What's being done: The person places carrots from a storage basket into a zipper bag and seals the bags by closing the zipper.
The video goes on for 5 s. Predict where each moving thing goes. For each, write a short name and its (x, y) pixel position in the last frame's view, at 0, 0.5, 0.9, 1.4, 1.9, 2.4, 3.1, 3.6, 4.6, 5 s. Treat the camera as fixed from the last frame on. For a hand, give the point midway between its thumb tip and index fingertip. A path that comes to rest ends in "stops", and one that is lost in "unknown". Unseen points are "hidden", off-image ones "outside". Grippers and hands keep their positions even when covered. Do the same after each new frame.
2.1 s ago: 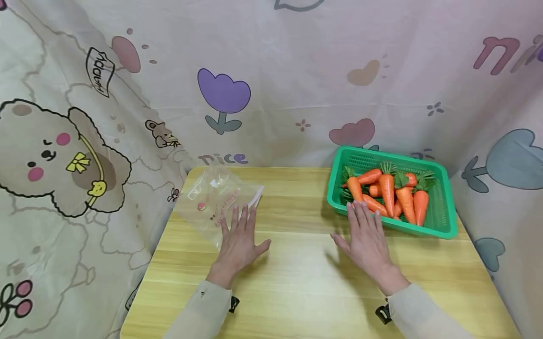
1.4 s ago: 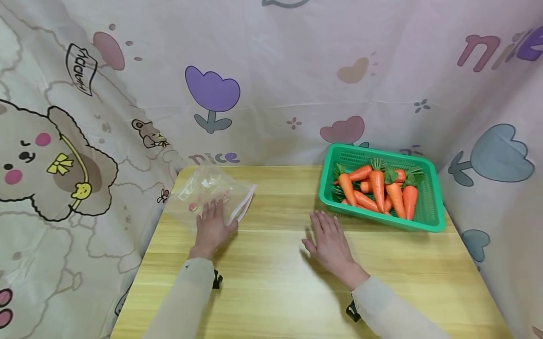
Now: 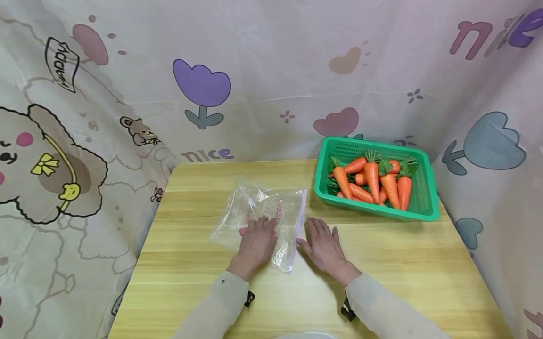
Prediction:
clear zipper bag: (261, 224) (252, 229) (253, 235) (255, 233) (257, 227) (254, 227) (259, 223) (262, 219) (265, 223) (263, 224)
left hand: (272, 230) (266, 236) (266, 242) (271, 238) (287, 226) (287, 226) (281, 220) (266, 215) (264, 222) (268, 223)

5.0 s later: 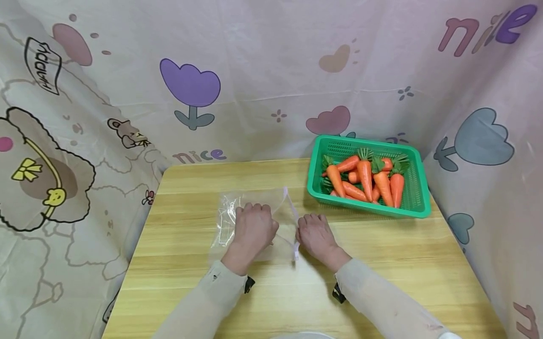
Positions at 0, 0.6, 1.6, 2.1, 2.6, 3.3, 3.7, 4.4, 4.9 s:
clear zipper bag: (255, 225) (256, 224) (243, 226) (240, 226) (240, 227) (238, 224) stops
carrot with thin green stalks: (365, 177) (365, 177) (365, 177) (364, 174) (364, 174) (373, 170) (369, 170) (341, 177) (318, 194)
left hand: (260, 224) (262, 224) (256, 223) (254, 223) (255, 223) (251, 218) (250, 215) (249, 211) (251, 210)
right hand: (298, 232) (298, 232) (366, 179) (364, 183) (365, 186) (378, 178) (376, 179) (354, 184) (331, 197)

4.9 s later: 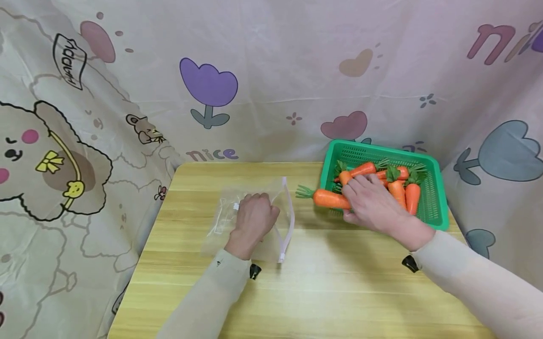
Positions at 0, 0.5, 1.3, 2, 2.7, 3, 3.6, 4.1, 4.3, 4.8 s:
clear zipper bag: (249, 222) (264, 223) (285, 227) (265, 224) (260, 222) stops
carrot with thin green stalks: (333, 201) (309, 210) (293, 225) (276, 226) stops
carrot with broad green leaves: (397, 193) (397, 193) (397, 193) (397, 193) (397, 193) (396, 192) (396, 192) (385, 192) stops
left hand: (263, 212) (275, 214) (282, 209) (281, 215) (277, 216) (276, 218) stops
right hand: (345, 204) (317, 211) (301, 215) (325, 206) (354, 197) (389, 191) (400, 195) (391, 196) (396, 198) (400, 197)

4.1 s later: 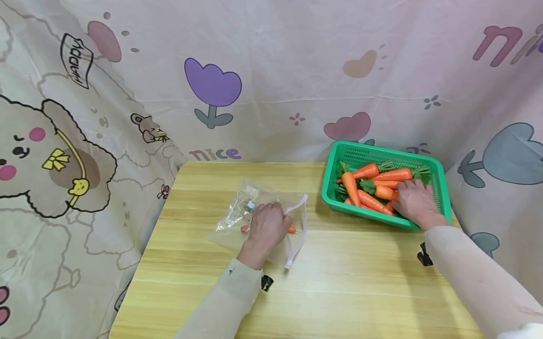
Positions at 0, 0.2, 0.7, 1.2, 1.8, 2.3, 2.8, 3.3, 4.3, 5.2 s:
clear zipper bag: (259, 222) (259, 222) (259, 222) (258, 219) (259, 216) (265, 218) (277, 224) (278, 219) (271, 216) (271, 219)
carrot with thin green stalks: (277, 226) (277, 226) (277, 226) (276, 222) (277, 218) (285, 221) hidden hidden (283, 235) (285, 232)
carrot with broad green leaves: (388, 193) (390, 195) (391, 193) (393, 181) (352, 192) (315, 213) (300, 222) (293, 223) (287, 213) (291, 222)
left hand: (277, 221) (277, 221) (276, 221) (275, 215) (274, 210) (276, 210) (285, 212) (274, 204) (275, 208) (272, 204)
right hand: (394, 198) (399, 200) (403, 199) (405, 191) (369, 197) (329, 217) (303, 227) (311, 226) (301, 209) (320, 203)

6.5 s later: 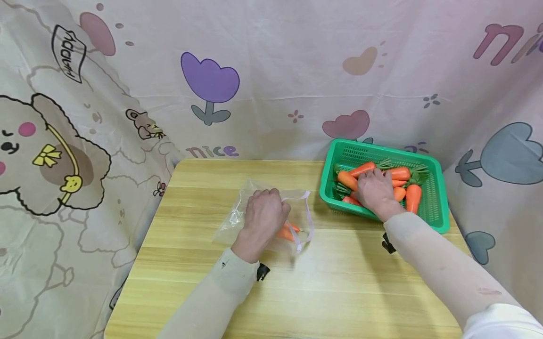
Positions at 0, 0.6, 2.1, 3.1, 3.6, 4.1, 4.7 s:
clear zipper bag: (266, 218) (266, 217) (269, 214) (276, 218) (274, 217) (279, 214) (288, 209)
carrot with broad green leaves: (350, 182) (353, 182) (334, 198) (297, 208) (293, 211) (290, 212) (294, 208)
left hand: (273, 207) (273, 207) (270, 198) (280, 201) (269, 195) (274, 203) (274, 197)
right hand: (354, 189) (359, 188) (351, 206) (303, 210) (311, 211) (306, 217) (319, 201)

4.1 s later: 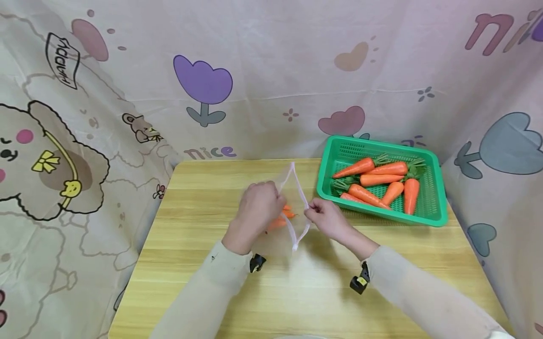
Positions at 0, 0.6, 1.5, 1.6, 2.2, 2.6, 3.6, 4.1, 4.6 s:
clear zipper bag: (275, 212) (284, 207) (289, 209) (289, 211) (288, 208) stops
carrot with thin green stalks: (273, 225) (282, 227) (283, 231) (284, 230) (281, 230) stops
carrot with thin green stalks: (365, 195) (365, 195) (365, 195) (365, 195) (365, 195) (365, 195) (367, 189) (366, 187) (366, 182)
right hand: (302, 215) (315, 198) (319, 204) (320, 204) (319, 202) (360, 185) (378, 194) (379, 192) (380, 189)

